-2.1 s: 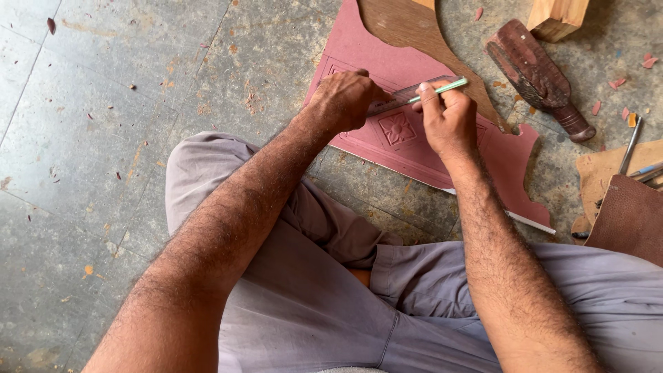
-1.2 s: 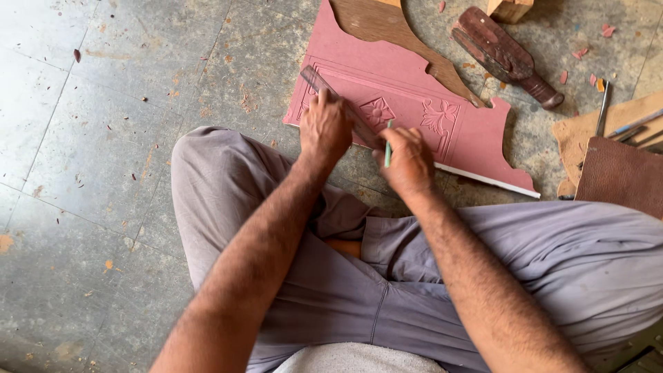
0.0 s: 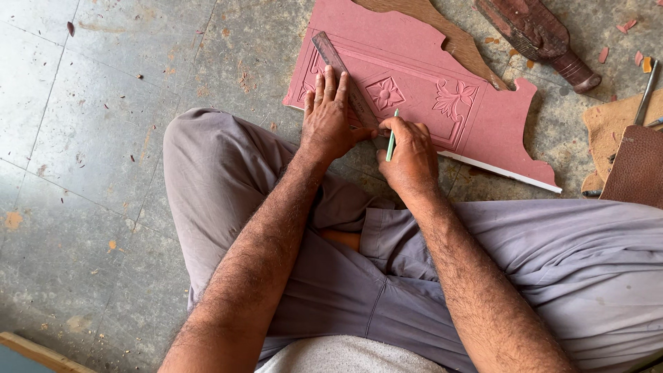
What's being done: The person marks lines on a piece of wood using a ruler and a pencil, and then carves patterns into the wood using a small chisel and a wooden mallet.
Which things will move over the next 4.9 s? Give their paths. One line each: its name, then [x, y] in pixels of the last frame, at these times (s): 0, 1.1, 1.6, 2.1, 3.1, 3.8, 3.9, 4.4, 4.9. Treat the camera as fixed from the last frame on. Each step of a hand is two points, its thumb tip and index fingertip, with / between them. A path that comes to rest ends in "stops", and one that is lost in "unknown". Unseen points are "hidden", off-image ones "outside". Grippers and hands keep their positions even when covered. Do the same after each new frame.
light green pencil: [392, 138] [398, 137] [411, 112] [399, 115] [392, 107] [391, 110] [394, 109] [393, 103] [382, 95]
right hand: [383, 154]/[385, 127] [384, 135]/[384, 120] [393, 109]/[393, 115] [383, 114]/[382, 112] [380, 107]/[377, 104] [378, 111]/[379, 111] [377, 110]/[378, 108] [379, 104]/[375, 103] [368, 92]/[365, 88]

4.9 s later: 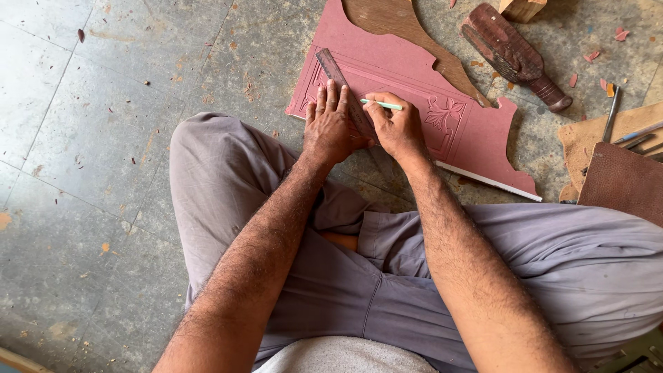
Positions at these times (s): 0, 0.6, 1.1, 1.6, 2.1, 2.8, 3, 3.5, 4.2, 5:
steel ruler: [357, 113] [359, 114] [358, 113] [359, 112] [359, 111] [365, 114] [362, 115] [365, 116] [369, 113] [417, 96]
light green pencil: [382, 105] [384, 110] [395, 114] [390, 100] [380, 100] [398, 116] [386, 105] [398, 121] [399, 145] [447, 131]
left hand: [374, 148]/[343, 86] [374, 147]/[343, 85] [374, 148]/[344, 86] [375, 149]/[344, 86] [375, 148]/[346, 85] [377, 148]/[349, 85] [377, 148]/[347, 86] [376, 148]/[350, 88] [360, 147]/[355, 102] [382, 64]/[390, 45]
right hand: [370, 101]/[367, 98] [374, 116]/[372, 111] [383, 116]/[381, 119] [377, 103]/[378, 108] [367, 102]/[366, 96] [389, 120]/[384, 115] [375, 108]/[373, 101] [386, 121]/[384, 117] [392, 165]/[395, 135] [429, 143]/[442, 117]

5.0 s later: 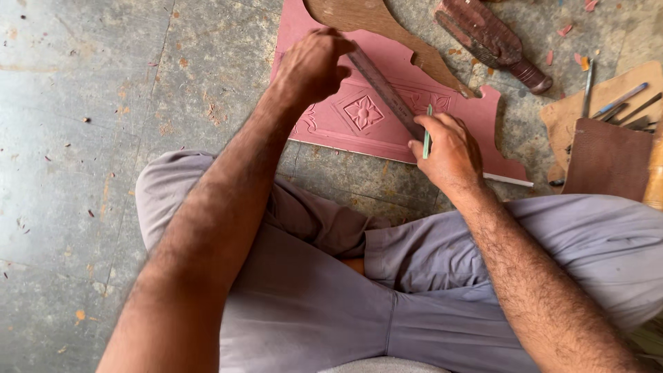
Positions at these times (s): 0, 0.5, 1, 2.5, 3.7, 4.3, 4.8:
left hand: [350, 71]/[356, 50] [368, 83]/[376, 73] [369, 84]/[377, 73] [369, 82]/[374, 78] [370, 83]/[375, 77] [371, 81]/[375, 78] [367, 67]/[368, 72]

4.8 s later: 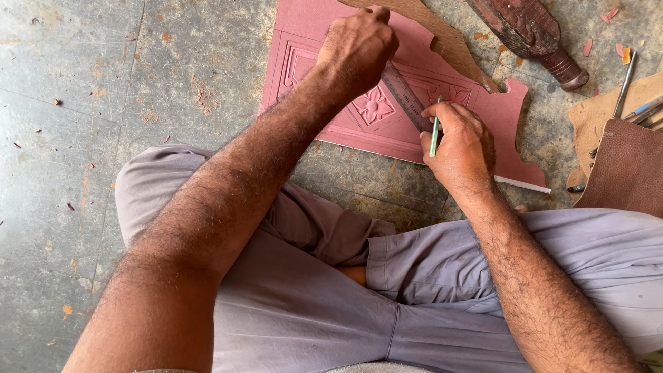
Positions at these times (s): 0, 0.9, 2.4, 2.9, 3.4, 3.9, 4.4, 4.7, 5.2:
light green pencil: [435, 128] [435, 129] [409, 95] [401, 108] [425, 129] [402, 103] [401, 99] [394, 103] [364, 135]
left hand: [377, 45]/[377, 51] [382, 56]/[381, 54] [385, 59]/[381, 47] [381, 49]/[380, 49] [373, 40]/[375, 46] [375, 53]/[376, 52] [371, 52]/[374, 54] [372, 51]/[372, 56] [369, 44]/[370, 50]
right hand: [424, 137]/[429, 116] [425, 137]/[428, 116] [397, 90]/[395, 91] [393, 100]/[393, 98] [411, 124]/[412, 114] [393, 97]/[397, 97] [388, 94]/[390, 92] [393, 102]/[394, 104] [351, 136]/[355, 136]

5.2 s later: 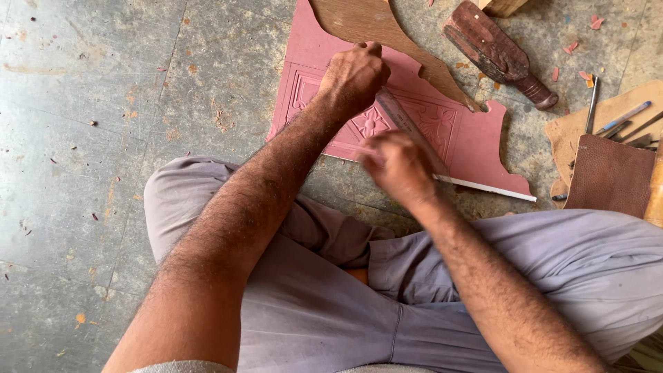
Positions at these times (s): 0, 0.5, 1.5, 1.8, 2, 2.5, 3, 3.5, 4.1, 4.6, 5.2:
steel ruler: [396, 112] [398, 112] [387, 73] [389, 76] [388, 71] [420, 146] [425, 139] [426, 133] stops
light green pencil: [368, 152] [395, 149] [450, 142] [534, 151] [529, 152] [450, 116] [438, 126] stops
left hand: [371, 73]/[372, 78] [368, 84]/[374, 74] [322, 79]/[317, 75] [319, 73]/[316, 61] [317, 67]/[312, 50] [360, 161]/[353, 151] [372, 161]/[368, 144] [374, 161]/[368, 149] stops
right hand: [356, 153]/[360, 153] [305, 194]/[296, 172] [460, 158]/[461, 161] [535, 138]/[540, 140] [529, 137]/[529, 142] [452, 129]/[450, 127] [428, 148]/[431, 130] [426, 142]/[427, 124] stops

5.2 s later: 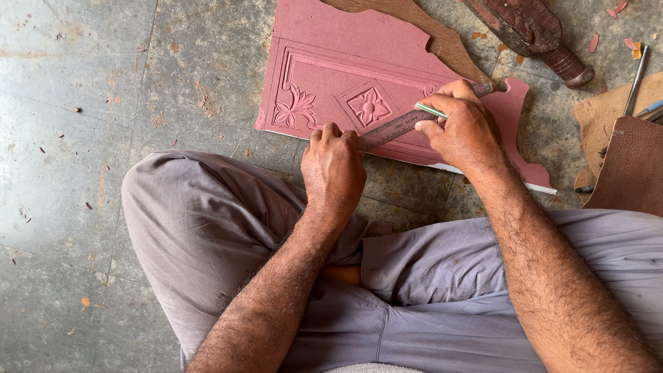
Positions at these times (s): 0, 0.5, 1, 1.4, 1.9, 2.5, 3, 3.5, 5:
light green pencil: [433, 111] [434, 111] [434, 111] [437, 100] [394, 102] [386, 107] [406, 94] [427, 85] [380, 110]
left hand: [357, 154]/[350, 141] [352, 153]/[352, 137] [399, 177]/[399, 135] [404, 178]/[404, 134] [410, 184]/[405, 136] [412, 192]/[409, 149] [412, 186]/[410, 139] [413, 187]/[411, 138] [410, 199]/[410, 159]
right hand: [417, 129]/[421, 107] [417, 129]/[421, 108] [418, 129]/[423, 105] [417, 100]/[425, 110] [381, 100]/[385, 110] [373, 109]/[374, 114] [396, 98]/[395, 108] [412, 87]/[415, 101] [372, 115]/[370, 123]

